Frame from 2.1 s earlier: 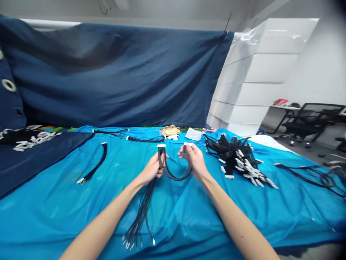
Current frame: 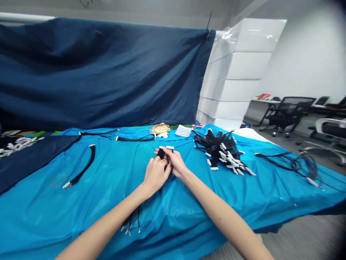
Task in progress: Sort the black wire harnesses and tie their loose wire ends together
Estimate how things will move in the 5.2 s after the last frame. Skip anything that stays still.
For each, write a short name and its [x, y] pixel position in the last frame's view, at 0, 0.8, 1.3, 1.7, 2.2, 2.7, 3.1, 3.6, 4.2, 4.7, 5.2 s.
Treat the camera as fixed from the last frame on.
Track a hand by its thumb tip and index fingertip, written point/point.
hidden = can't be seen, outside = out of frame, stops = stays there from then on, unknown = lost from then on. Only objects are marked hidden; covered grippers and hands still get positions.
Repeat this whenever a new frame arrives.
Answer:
black wire harness bundle with white connectors: [162, 160] [158, 171] [159, 162] [154, 164] [142, 151] [143, 171] [149, 174] [149, 175] [146, 175] [147, 177] [147, 178]
left hand: [170, 164]/[168, 169] [154, 164]/[159, 174] [166, 142]/[167, 141] [171, 153]/[164, 154] [156, 137]/[148, 146] unknown
right hand: [163, 148]/[160, 149] [164, 150]/[163, 152] [162, 150]/[161, 152] [157, 156]/[155, 154] [151, 166]/[148, 167] [161, 150]/[159, 153] [161, 149]/[161, 151] [161, 150]/[161, 153] stops

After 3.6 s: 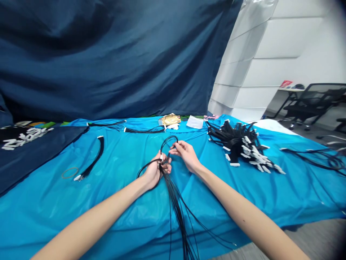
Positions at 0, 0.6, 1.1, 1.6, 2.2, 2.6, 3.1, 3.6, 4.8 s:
black wire harness bundle with white connectors: [162, 169] [159, 169] [160, 172] [160, 172] [157, 172] [157, 175] [158, 173] [157, 175] [158, 177]
left hand: [163, 151]/[164, 160] [162, 149]/[162, 160] [165, 151]/[164, 161] [166, 153]/[164, 160] [163, 150]/[161, 158] [162, 150]/[160, 158] [158, 150]/[158, 157] [160, 150]/[158, 159] [161, 147]/[159, 160]
right hand: [175, 142]/[174, 146] [174, 144]/[174, 147] [172, 144]/[173, 147] [174, 145]/[176, 147] [169, 166]/[162, 163] [160, 177]/[155, 172] [162, 173]/[156, 172] [160, 178]/[153, 174] [160, 178]/[156, 175]

